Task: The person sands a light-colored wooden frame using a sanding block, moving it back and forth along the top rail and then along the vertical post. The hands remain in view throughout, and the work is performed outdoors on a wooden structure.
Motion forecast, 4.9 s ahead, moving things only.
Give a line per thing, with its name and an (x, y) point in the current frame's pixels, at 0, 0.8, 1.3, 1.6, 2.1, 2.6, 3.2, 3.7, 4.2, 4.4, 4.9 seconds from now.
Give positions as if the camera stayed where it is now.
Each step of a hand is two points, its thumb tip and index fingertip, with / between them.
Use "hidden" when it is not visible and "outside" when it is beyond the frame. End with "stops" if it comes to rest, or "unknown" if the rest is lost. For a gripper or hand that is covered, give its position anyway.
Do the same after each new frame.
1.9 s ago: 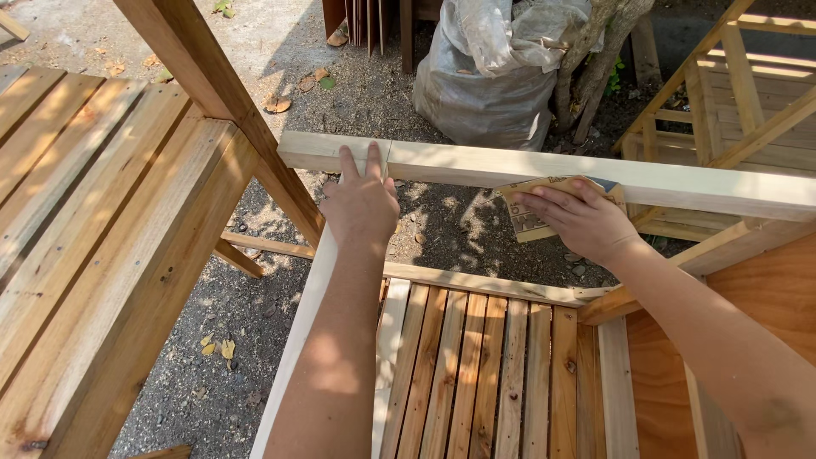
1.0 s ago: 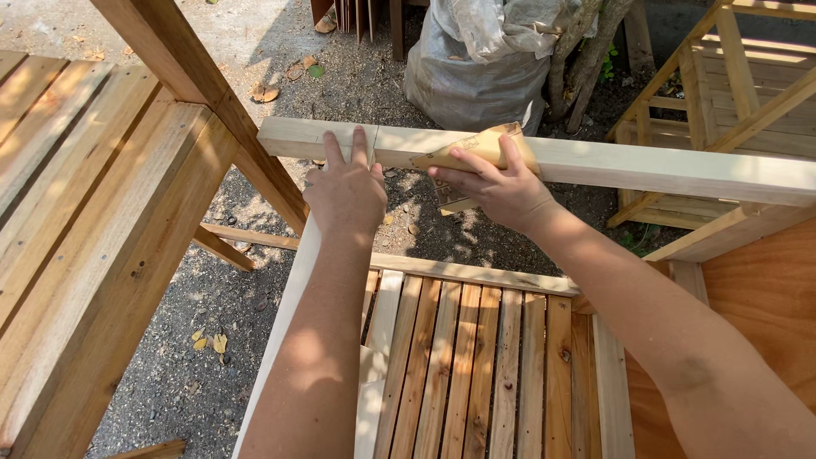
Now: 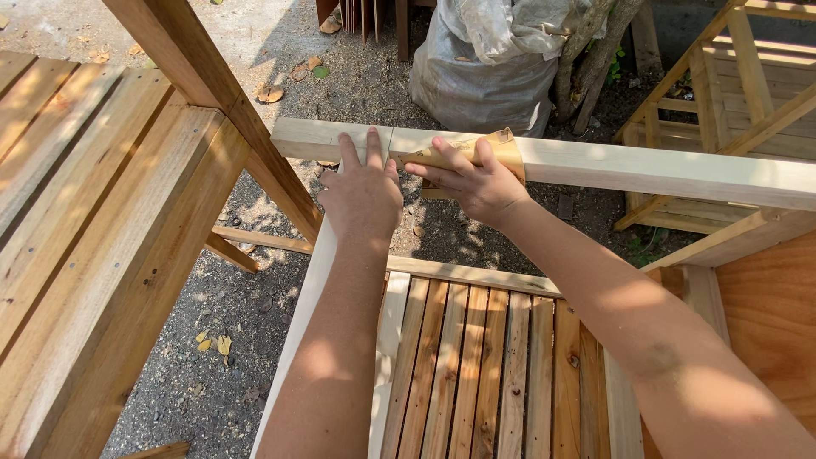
tan folded sandpaper: (469, 157) (560, 179) (536, 180) (504, 175) (539, 176) (578, 178) (545, 175) (594, 175) (574, 178) (488, 170) (567, 154)
left hand: (392, 161)/(371, 129) (379, 229)/(369, 155) (389, 224)/(377, 153) (388, 226)/(380, 157) (399, 222)/(385, 151) (402, 213)/(388, 153) (390, 207)/(378, 147) (389, 208)/(377, 146) (390, 208)/(377, 142) (391, 209)/(378, 144) (396, 212)/(375, 146)
right hand: (460, 195)/(426, 189) (548, 204)/(505, 191) (528, 204)/(490, 192) (484, 204)/(444, 193) (515, 202)/(474, 194) (552, 203)/(512, 190) (522, 212)/(486, 197) (565, 201)/(525, 191) (572, 188)/(533, 176) (468, 195)/(434, 178) (523, 192)/(498, 166)

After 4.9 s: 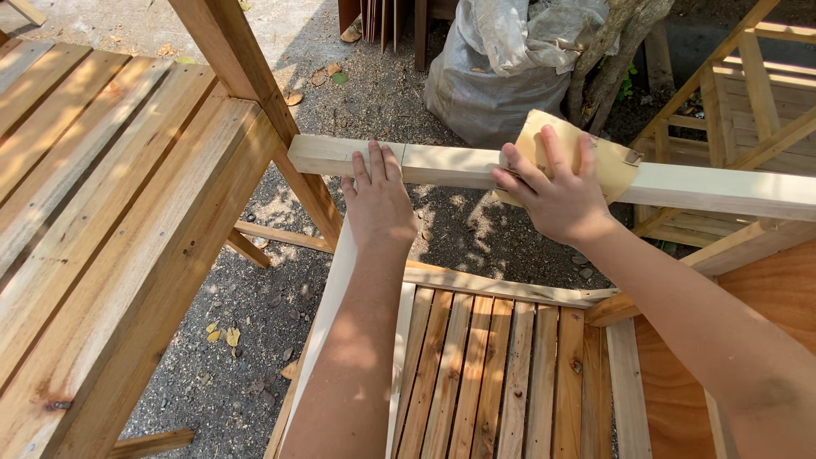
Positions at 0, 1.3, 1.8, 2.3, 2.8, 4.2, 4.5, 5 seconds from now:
tan folded sandpaper: (567, 159) (464, 162) (484, 164) (559, 171) (588, 172) (531, 169) (504, 163) (460, 160)
right hand: (524, 195)/(500, 168) (446, 197)/(418, 183) (463, 197)/(435, 182) (535, 199)/(498, 188) (564, 208)/(528, 193) (512, 197)/(480, 186) (488, 196)/(461, 180) (443, 197)/(425, 188)

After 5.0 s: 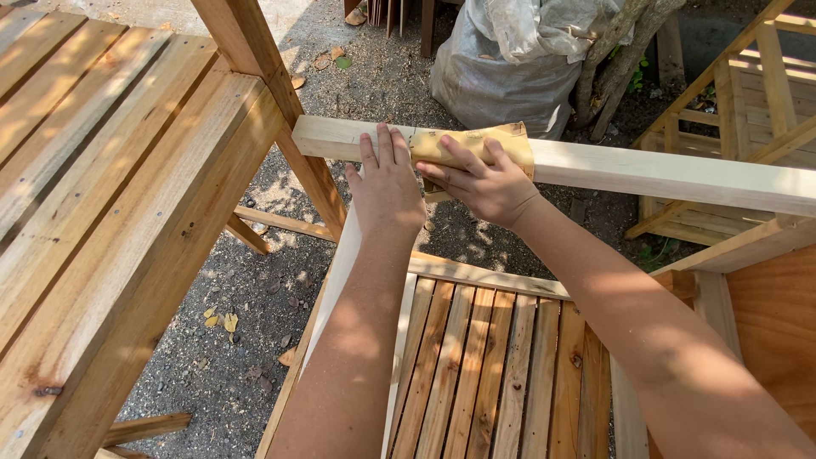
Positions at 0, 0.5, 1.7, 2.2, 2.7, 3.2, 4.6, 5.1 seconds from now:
tan folded sandpaper: (472, 153) (531, 159) (599, 166) (595, 169) (475, 149) (605, 171) (644, 194) (737, 205)
left hand: (412, 196)/(393, 130) (407, 197)/(393, 128) (405, 200)/(395, 130) (402, 197)/(395, 127) (406, 192)/(393, 128) (415, 197)/(439, 136) (406, 194)/(407, 131) (404, 196)/(418, 135)
right hand: (453, 191)/(435, 181) (503, 194)/(474, 176) (577, 201)/(539, 190) (582, 202)/(543, 193) (452, 180)/(427, 136) (580, 191)/(565, 145) (604, 200)/(609, 170) (702, 219)/(699, 171)

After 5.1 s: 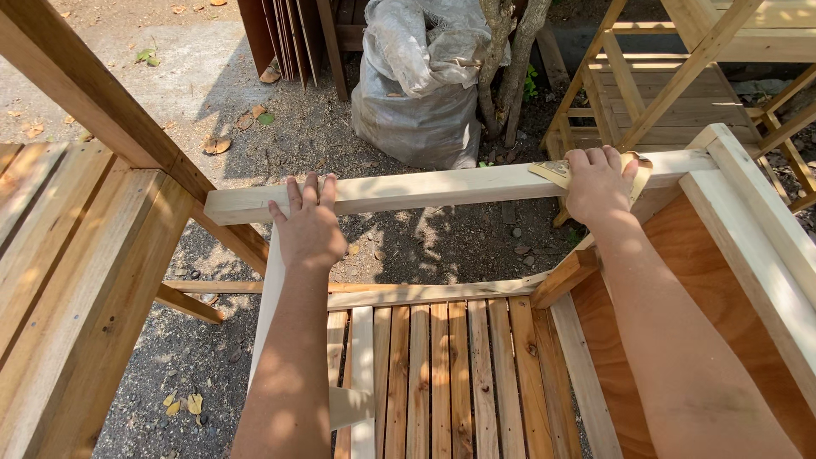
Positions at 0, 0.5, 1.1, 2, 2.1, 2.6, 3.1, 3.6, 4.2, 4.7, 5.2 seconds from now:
tan folded sandpaper: (599, 177) (425, 189) (391, 196) (477, 187) (531, 184) (443, 189) (418, 191) (509, 184) (527, 182) (433, 190) (414, 199)
left hand: (329, 230)/(329, 174) (341, 227)/(317, 174) (325, 204)/(313, 185) (338, 209)/(325, 186) (338, 209)/(326, 186) (340, 207)/(328, 184) stops
right hand: (579, 194)/(566, 156) (406, 205)/(393, 172) (349, 195)/(347, 170) (462, 206)/(447, 175) (513, 196)/(506, 163) (430, 208)/(416, 172) (393, 202)/(384, 174) (487, 200)/(485, 171) (504, 188)/(508, 153) (407, 210)/(392, 173) (362, 205)/(360, 168)

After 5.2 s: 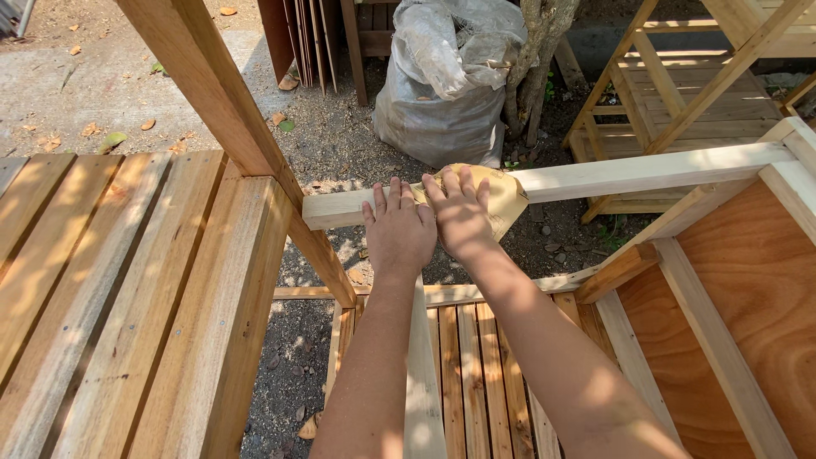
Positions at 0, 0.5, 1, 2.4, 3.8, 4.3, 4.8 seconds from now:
tan folded sandpaper: (479, 198) (466, 192) (480, 195) (675, 167) (526, 171) (517, 172) (403, 187)
left hand: (420, 206)/(401, 184) (419, 205)/(400, 183) (420, 207)/(401, 181) (496, 225)/(492, 180) (414, 247)/(384, 182) (410, 235)/(360, 185) (417, 234)/(365, 177)
right hand: (427, 206)/(424, 170) (429, 215)/(425, 182) (451, 204)/(435, 165) (654, 186)/(659, 143) (513, 176)/(517, 172) (512, 176)/(514, 173) (410, 196)/(404, 186)

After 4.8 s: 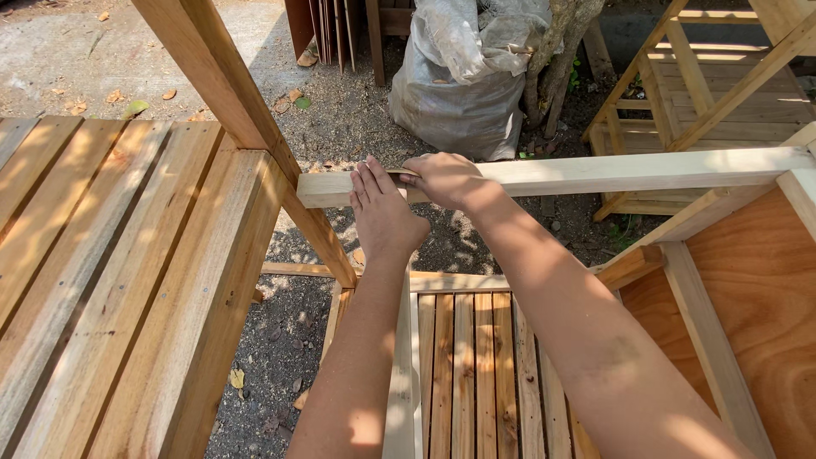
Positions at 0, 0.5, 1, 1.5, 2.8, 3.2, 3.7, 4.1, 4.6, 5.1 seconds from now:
tan folded sandpaper: (405, 172) (405, 171) (445, 172) (455, 173) (491, 183) (495, 180) (496, 176) (502, 175) (503, 176) (493, 174)
left hand: (416, 221)/(367, 160) (418, 223)/(371, 156) (420, 222)/(372, 153) (417, 218)/(370, 151) (385, 188)/(375, 163) (388, 189)/(374, 160) (391, 191)/(374, 160) stops
right hand: (411, 182)/(407, 172) (404, 175)/(404, 171) (414, 194)/(406, 158) (419, 193)/(404, 164) (461, 216)/(432, 206) (465, 216)/(442, 207) (470, 208)/(444, 200) (478, 205)/(450, 197) (478, 206)/(450, 200) (470, 203)/(443, 190)

